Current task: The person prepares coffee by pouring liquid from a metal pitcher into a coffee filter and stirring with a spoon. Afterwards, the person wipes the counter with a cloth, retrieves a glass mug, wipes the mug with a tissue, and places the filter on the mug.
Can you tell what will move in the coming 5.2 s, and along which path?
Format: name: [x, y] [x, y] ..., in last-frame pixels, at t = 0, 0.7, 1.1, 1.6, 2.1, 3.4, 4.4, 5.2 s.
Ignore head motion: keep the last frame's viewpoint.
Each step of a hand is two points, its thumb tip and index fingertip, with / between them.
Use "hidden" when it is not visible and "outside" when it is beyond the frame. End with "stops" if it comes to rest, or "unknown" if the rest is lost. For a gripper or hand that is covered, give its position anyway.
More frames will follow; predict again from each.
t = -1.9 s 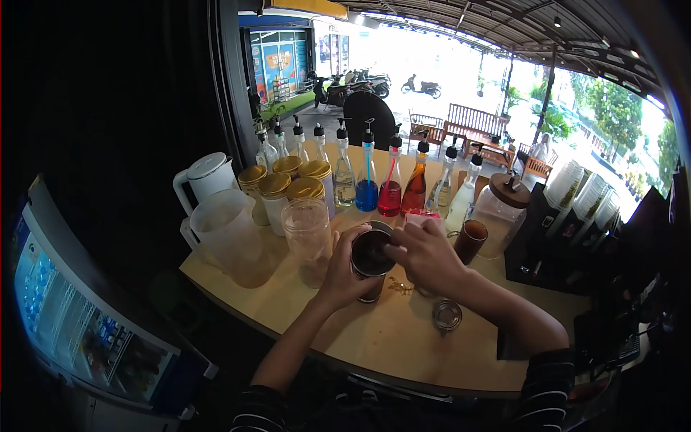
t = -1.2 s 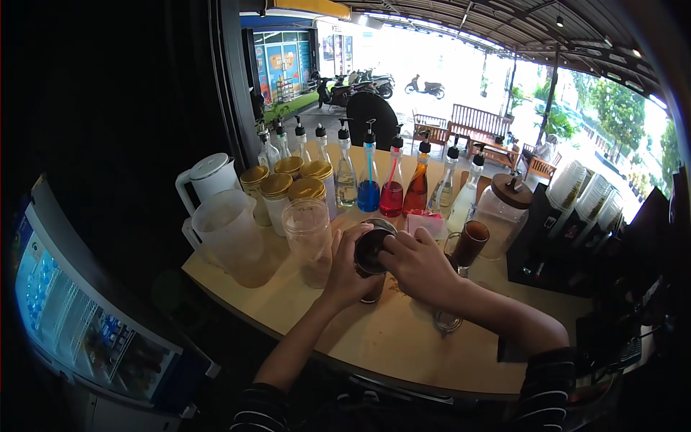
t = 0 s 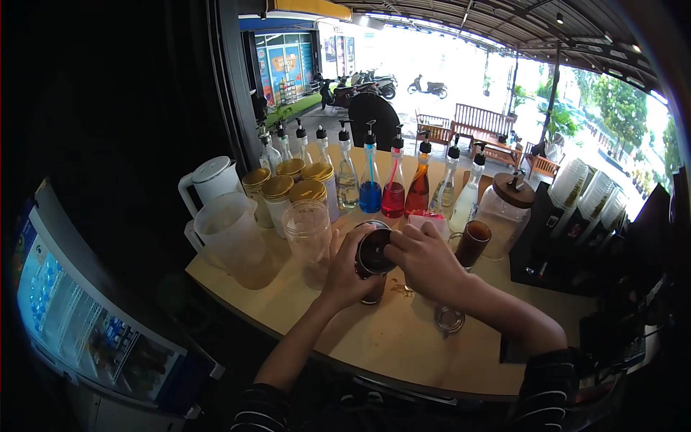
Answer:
metal spoon: [382, 252] [385, 243] [387, 244] [389, 238] [392, 238] [385, 253] [377, 246] [381, 249]
right hand: [399, 266]/[395, 256] [408, 250]/[405, 248] [405, 251]/[405, 246] [401, 256]/[399, 247] [407, 262]/[402, 247] [403, 266]/[396, 256] [393, 252]/[394, 250] [400, 252]/[397, 245]

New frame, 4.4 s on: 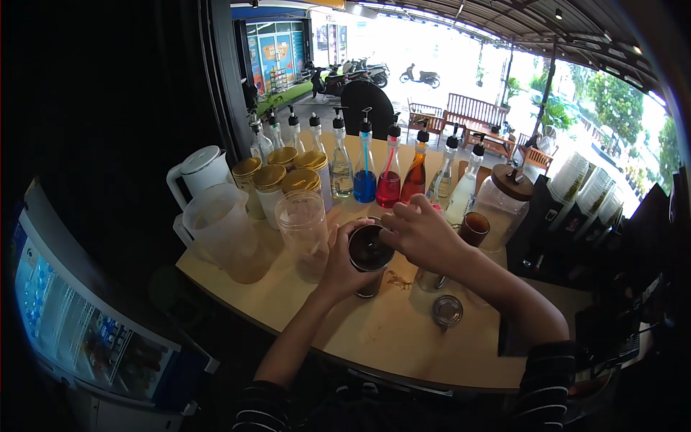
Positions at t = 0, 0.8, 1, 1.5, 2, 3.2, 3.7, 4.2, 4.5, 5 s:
metal spoon: [377, 240] [381, 242] [378, 240] [379, 241] [391, 232] [363, 229] [349, 232] [344, 230] stops
small metal pitcher: [430, 280] [430, 280] [430, 280] [430, 280] [430, 280] [438, 268] [436, 257] [406, 209] [388, 200] [381, 199]
left hand: [386, 270]/[367, 224] [376, 269]/[371, 216] [373, 270]/[373, 217] [373, 269]/[375, 213] [381, 271]/[362, 226] [364, 230]/[360, 226] [342, 228]/[346, 225] [335, 226]/[341, 222] stops
right hand: [394, 246]/[395, 243] [401, 246]/[398, 239] [401, 243]/[396, 237] [396, 248]/[393, 244] [407, 234]/[411, 228] [459, 266]/[461, 261] [457, 246]/[459, 253] [421, 195]/[428, 193] [395, 185]/[406, 182] [386, 186]/[402, 182]

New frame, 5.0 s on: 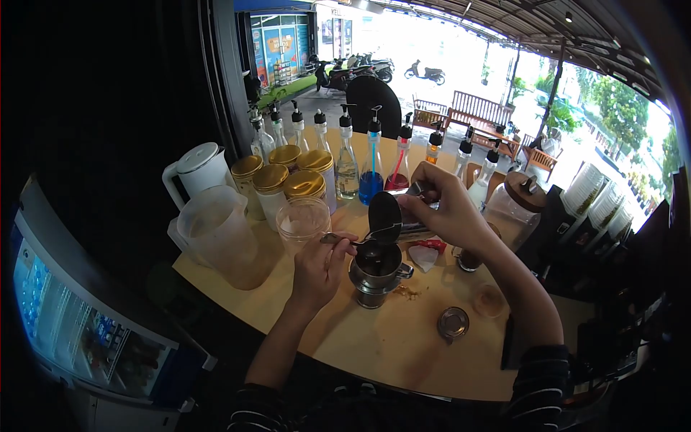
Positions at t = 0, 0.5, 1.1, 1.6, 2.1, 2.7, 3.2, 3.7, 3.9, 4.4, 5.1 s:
metal spoon: [352, 243] [349, 240] [340, 241] [341, 243] [343, 245] [346, 250] [350, 253] [376, 268] [405, 286] [393, 266] [395, 256]
small metal pitcher: [397, 217] [406, 221] [406, 214] [406, 209] [427, 210] [443, 231] [447, 278] [446, 283] [457, 274] stops
left hand: [345, 241]/[352, 239] [339, 240]/[347, 236] [327, 240]/[335, 234] unknown
right hand: [402, 200]/[419, 196] [413, 203]/[427, 199] [412, 195]/[428, 191] [414, 191]/[429, 185] [436, 191]/[452, 186] [462, 211]/[472, 214] [463, 266]/[469, 271] [461, 276]/[464, 259] [411, 294]/[406, 263] [405, 284]/[398, 274] [408, 266]/[408, 255]

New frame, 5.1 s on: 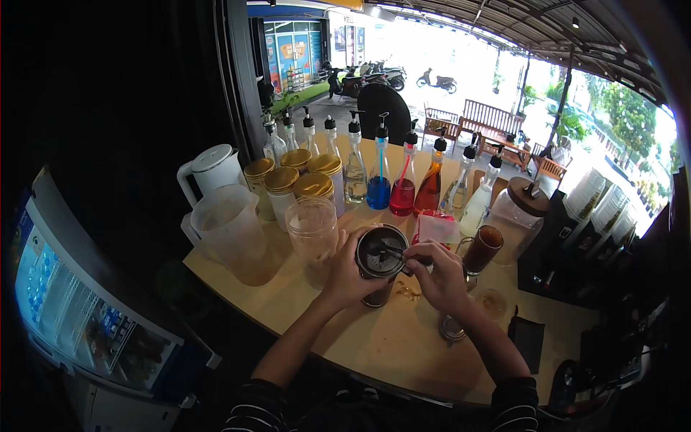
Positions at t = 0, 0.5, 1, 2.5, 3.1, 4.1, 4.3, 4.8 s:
metal spoon: [395, 253] [401, 247] [406, 241] [401, 269] [399, 264] [419, 289] [458, 269] [429, 302]
left hand: [393, 275]/[374, 228] [384, 271]/[376, 224] [389, 272]/[381, 227] [401, 273]/[364, 244] [402, 274]/[364, 240] [398, 277]/[367, 233] [389, 274]/[368, 231] [388, 272]/[373, 226]
right hand: [407, 263]/[408, 252] [421, 243]/[412, 242] [409, 236]/[405, 231] [401, 257]/[396, 259] [396, 278]/[393, 265] [406, 296]/[405, 284] [462, 279]/[459, 269] [428, 311]/[429, 305]

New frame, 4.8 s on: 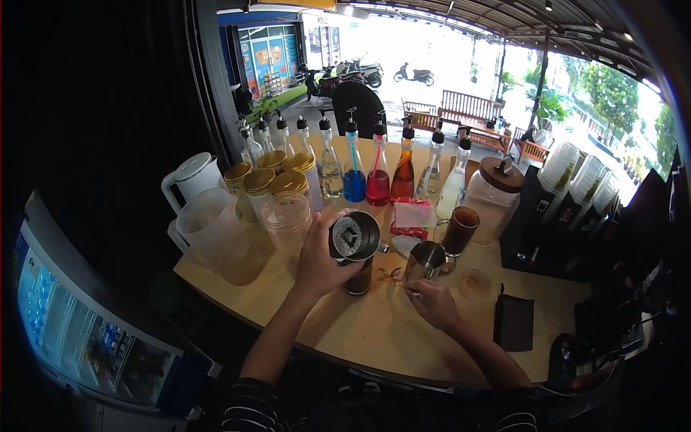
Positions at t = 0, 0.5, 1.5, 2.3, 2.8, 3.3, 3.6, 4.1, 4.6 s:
metal coffee filter: [354, 238] [353, 240] [353, 242] [356, 243] [354, 243] [354, 243] [349, 237] [347, 221] [348, 233]
metal spoon: [404, 282] [392, 294] stops
small metal pitcher: [424, 262] [424, 262] [424, 237] [395, 217] [382, 205] [375, 200] [390, 196] [431, 248] [433, 266]
left hand: [361, 256]/[341, 213] [367, 258]/[338, 219] [365, 261]/[341, 220] [367, 263]/[345, 222] [372, 263]/[345, 225] [372, 262]/[344, 226] [367, 256]/[338, 220] [361, 241]/[336, 201] [363, 250]/[339, 212]
right hand: [408, 293]/[408, 287] [397, 318]/[395, 302] [446, 225]/[451, 228] [402, 206]/[416, 197] [386, 191]/[402, 182] [377, 189]/[393, 179] [398, 182]/[413, 178] [444, 233]/[455, 237] [453, 260]/[458, 265]

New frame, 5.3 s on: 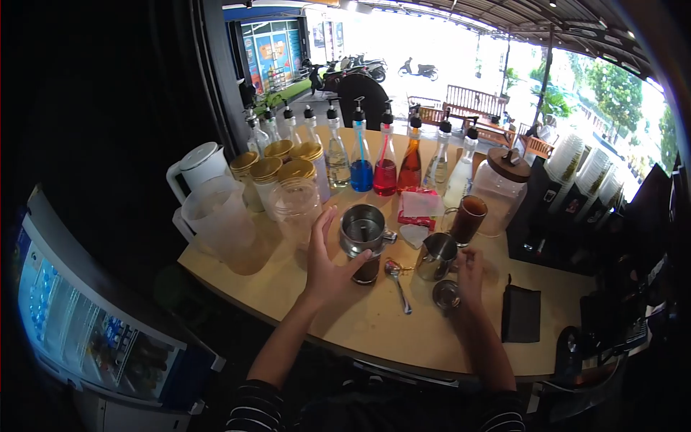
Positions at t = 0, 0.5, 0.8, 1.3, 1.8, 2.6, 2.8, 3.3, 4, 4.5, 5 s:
clear plastic powder jar: [297, 216] [305, 220] [309, 230] [316, 235] [318, 235] [311, 235] [310, 235] [309, 233] [300, 226] [300, 224] hidden
white plastic scoop: hidden hidden hidden hidden hidden hidden [288, 248] [293, 237] [373, 205] [387, 207] [385, 202]
left hand: [366, 252]/[331, 211] [322, 260]/[304, 231] [315, 265]/[292, 230] [313, 268]/[288, 227] [314, 267]/[290, 228] [312, 267]/[287, 228] [314, 266]/[287, 229] [313, 266]/[289, 232] [319, 263]/[298, 228] [320, 262]/[301, 229] unknown
right hand: [459, 254]/[461, 253] [361, 240]/[361, 228] [296, 223]/[293, 222] [317, 250]/[307, 244] [325, 253]/[316, 249] [314, 245]/[308, 246] [310, 239]/[304, 240] [317, 233]/[313, 228] [403, 212]/[400, 206] [417, 219]/[412, 210] [412, 215]/[406, 206]

